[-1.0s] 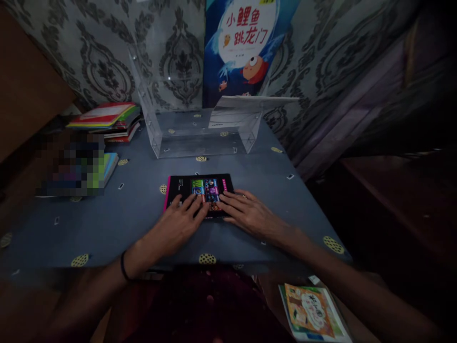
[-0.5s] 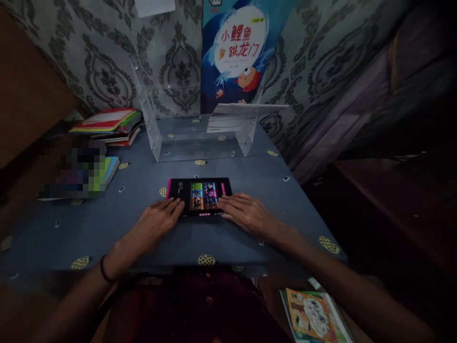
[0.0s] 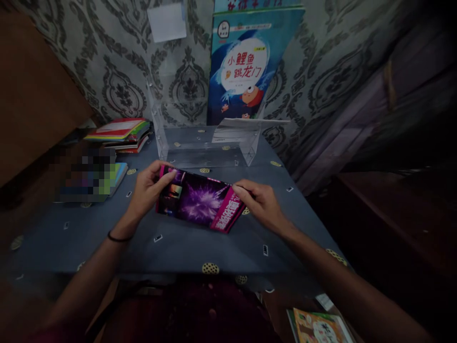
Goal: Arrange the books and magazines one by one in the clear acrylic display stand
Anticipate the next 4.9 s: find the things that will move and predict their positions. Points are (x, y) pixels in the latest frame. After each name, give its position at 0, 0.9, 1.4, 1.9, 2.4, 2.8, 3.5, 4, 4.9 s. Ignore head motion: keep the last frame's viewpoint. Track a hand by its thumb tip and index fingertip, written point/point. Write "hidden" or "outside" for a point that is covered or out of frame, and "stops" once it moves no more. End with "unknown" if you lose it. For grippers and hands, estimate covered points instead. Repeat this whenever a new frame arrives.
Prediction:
purple and pink magazine: (200, 200) (202, 214) (201, 212) (200, 210) (202, 213) (207, 215) stops
left hand: (177, 173)/(174, 174) (210, 207)/(214, 198) (183, 197)/(188, 189) (183, 197)/(189, 190) (180, 209)/(180, 210) (188, 204)/(191, 203) (189, 195)/(194, 187) (207, 196)/(214, 191) (226, 256)/(241, 249)
right hand: (231, 188)/(230, 199) (219, 192)/(217, 194) (211, 196)/(206, 195) (208, 234)/(205, 202) (230, 209)/(218, 203) (209, 201)/(196, 197) (225, 190)/(216, 183) (231, 187)/(220, 180) (230, 188)/(219, 180)

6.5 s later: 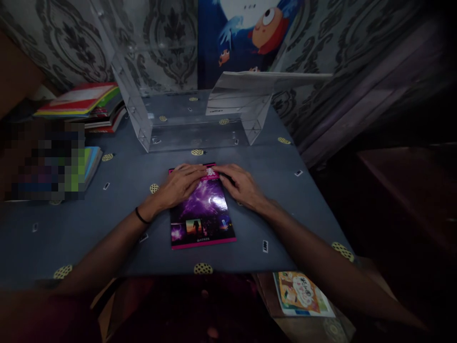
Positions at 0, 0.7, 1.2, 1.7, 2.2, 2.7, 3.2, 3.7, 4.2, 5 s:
purple and pink magazine: (201, 204) (200, 205) (200, 205) (201, 204) (199, 196) (199, 196) (200, 195) (200, 195) (201, 195) (216, 187)
left hand: (201, 180)/(211, 173) (181, 183)/(181, 168) (166, 173)/(161, 162) (181, 175)/(184, 171) (174, 169)/(177, 166) (171, 169)/(176, 164) (169, 170)/(177, 166) (169, 169)/(175, 166) (169, 171)/(176, 167) (190, 152)/(194, 154)
right hand: (220, 177)/(207, 170) (207, 193)/(203, 175) (200, 199)/(199, 179) (203, 194)/(203, 170) (215, 179)/(209, 162) (218, 177)/(206, 173) (217, 176)/(207, 172) (216, 176)/(207, 172) (218, 176)/(207, 172) (240, 162)/(223, 167)

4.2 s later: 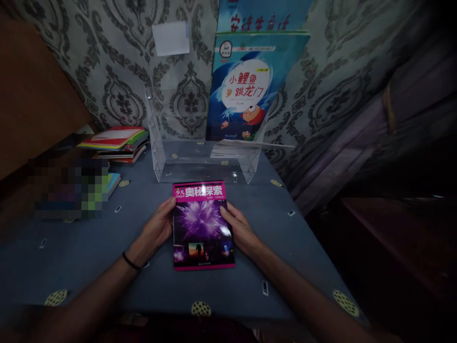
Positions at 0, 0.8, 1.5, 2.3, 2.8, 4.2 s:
purple and pink magazine: (203, 224) (216, 218) (187, 227) (186, 227) (185, 229) (186, 221)
left hand: (178, 199)/(183, 197) (197, 186)/(199, 188) (194, 191)/(198, 187) (187, 200)/(197, 198) (193, 202)/(201, 198) (196, 229)/(217, 231)
right hand: (218, 208)/(209, 204) (235, 198)/(223, 201) (222, 213)/(222, 215) (200, 188)/(193, 180) (204, 187)/(196, 183) (204, 186)/(196, 184)

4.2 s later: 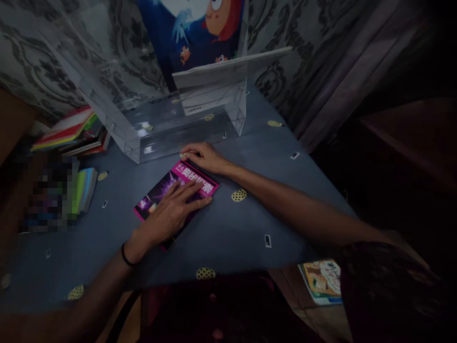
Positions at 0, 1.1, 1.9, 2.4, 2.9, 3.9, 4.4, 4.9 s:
purple and pink magazine: (176, 198) (176, 201) (187, 215) (189, 215) (188, 213) (194, 206) stops
left hand: (187, 203)/(210, 199) (146, 238)/(165, 236) (150, 222)/(160, 212) (171, 179)/(178, 177) (170, 180)/(178, 178) (164, 183)/(165, 169) (163, 180)/(157, 172) (168, 164)/(173, 166)
right hand: (187, 154)/(178, 155) (185, 160)/(179, 160) (201, 178)/(187, 177) (166, 228)/(155, 225) (180, 268)/(155, 267) (193, 196)/(188, 179) (194, 193)/(192, 177) (204, 178)/(214, 149)

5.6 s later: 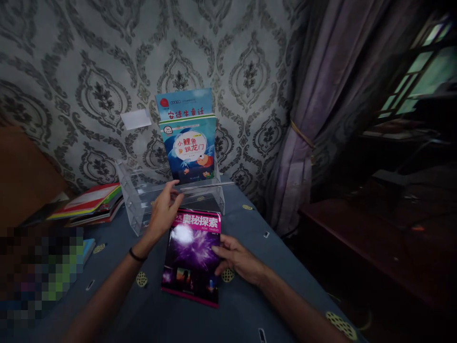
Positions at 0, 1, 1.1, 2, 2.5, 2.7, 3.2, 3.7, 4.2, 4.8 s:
purple and pink magazine: (193, 254) (205, 161) (201, 156) (196, 174) (199, 176) stops
right hand: (211, 249)/(203, 243) (220, 167)/(218, 160) (215, 161)/(213, 154) (208, 175)/(204, 170) (214, 175)/(213, 170) (215, 175)/(214, 166) (217, 173)/(217, 171) (217, 173)/(216, 172) (216, 173)/(216, 174) (217, 175)/(216, 177)

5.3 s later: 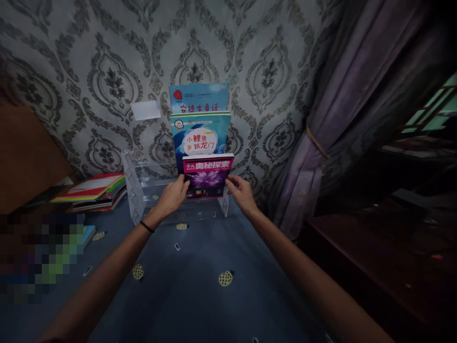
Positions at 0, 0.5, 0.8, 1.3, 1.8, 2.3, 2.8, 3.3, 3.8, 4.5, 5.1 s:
black magazine with blue trim: (34, 250) (34, 250) (34, 250) (34, 250) (34, 250) (34, 250) (34, 250) (34, 250) (35, 254) (41, 261) (53, 277)
left hand: (187, 182)/(188, 184) (187, 185)/(188, 185) (186, 177)/(188, 181) (186, 179)/(187, 184) (186, 179)/(187, 185) (186, 181)/(186, 187) (181, 190)/(185, 186) (131, 222)/(138, 219) (64, 249)/(50, 239) (52, 265)/(58, 257) (82, 267)/(81, 265)
right hand: (225, 180)/(222, 178) (224, 182)/(222, 181) (222, 175)/(221, 179) (223, 177)/(220, 179) (224, 179)/(220, 179) (224, 180)/(220, 179) (227, 187)/(226, 189) (177, 238)/(186, 248) (166, 248)/(173, 259) stops

